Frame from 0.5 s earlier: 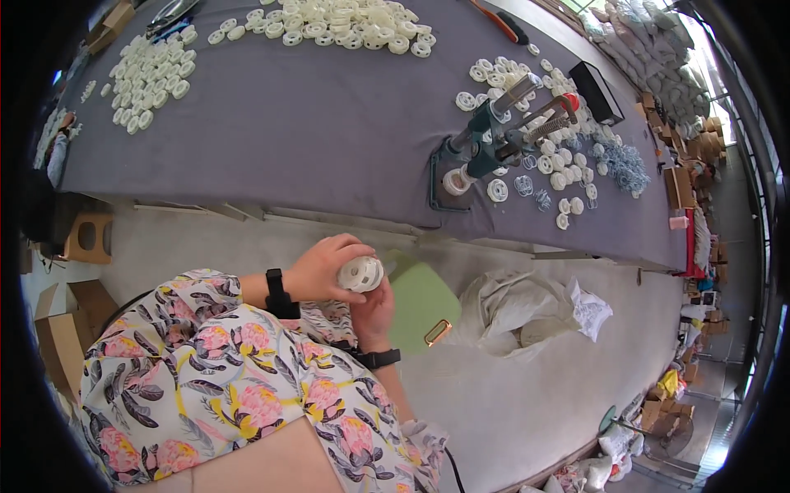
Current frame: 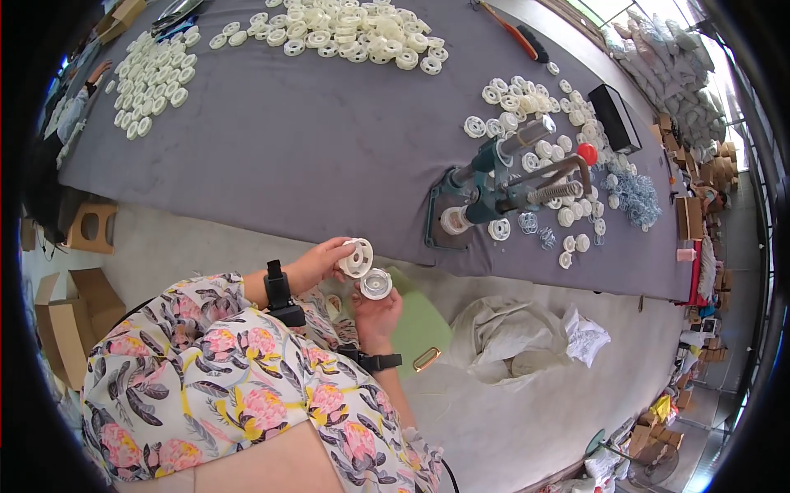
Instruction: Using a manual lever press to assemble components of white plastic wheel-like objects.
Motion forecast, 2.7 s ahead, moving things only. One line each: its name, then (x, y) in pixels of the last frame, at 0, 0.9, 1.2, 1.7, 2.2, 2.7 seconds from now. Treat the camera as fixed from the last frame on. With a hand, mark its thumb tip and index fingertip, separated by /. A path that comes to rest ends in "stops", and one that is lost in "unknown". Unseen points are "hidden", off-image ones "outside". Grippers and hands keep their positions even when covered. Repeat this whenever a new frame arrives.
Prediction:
white plastic wheel shell with holes: (355, 258) (351, 289) (355, 290) (351, 288) stops
white plastic round hub insert: (375, 283) (364, 299) (371, 301) (377, 299) (367, 294) (359, 300)
left hand: (350, 248)/(359, 247) (338, 300)/(346, 274) (346, 301)/(357, 281) (340, 298)/(345, 277) (333, 296)/(336, 277) (330, 297)/(334, 282)
right hand: (391, 289)/(380, 273) (353, 303)/(371, 290) (362, 304)/(380, 291) (393, 301)/(377, 292) (379, 298)/(372, 283) (369, 310)/(370, 286)

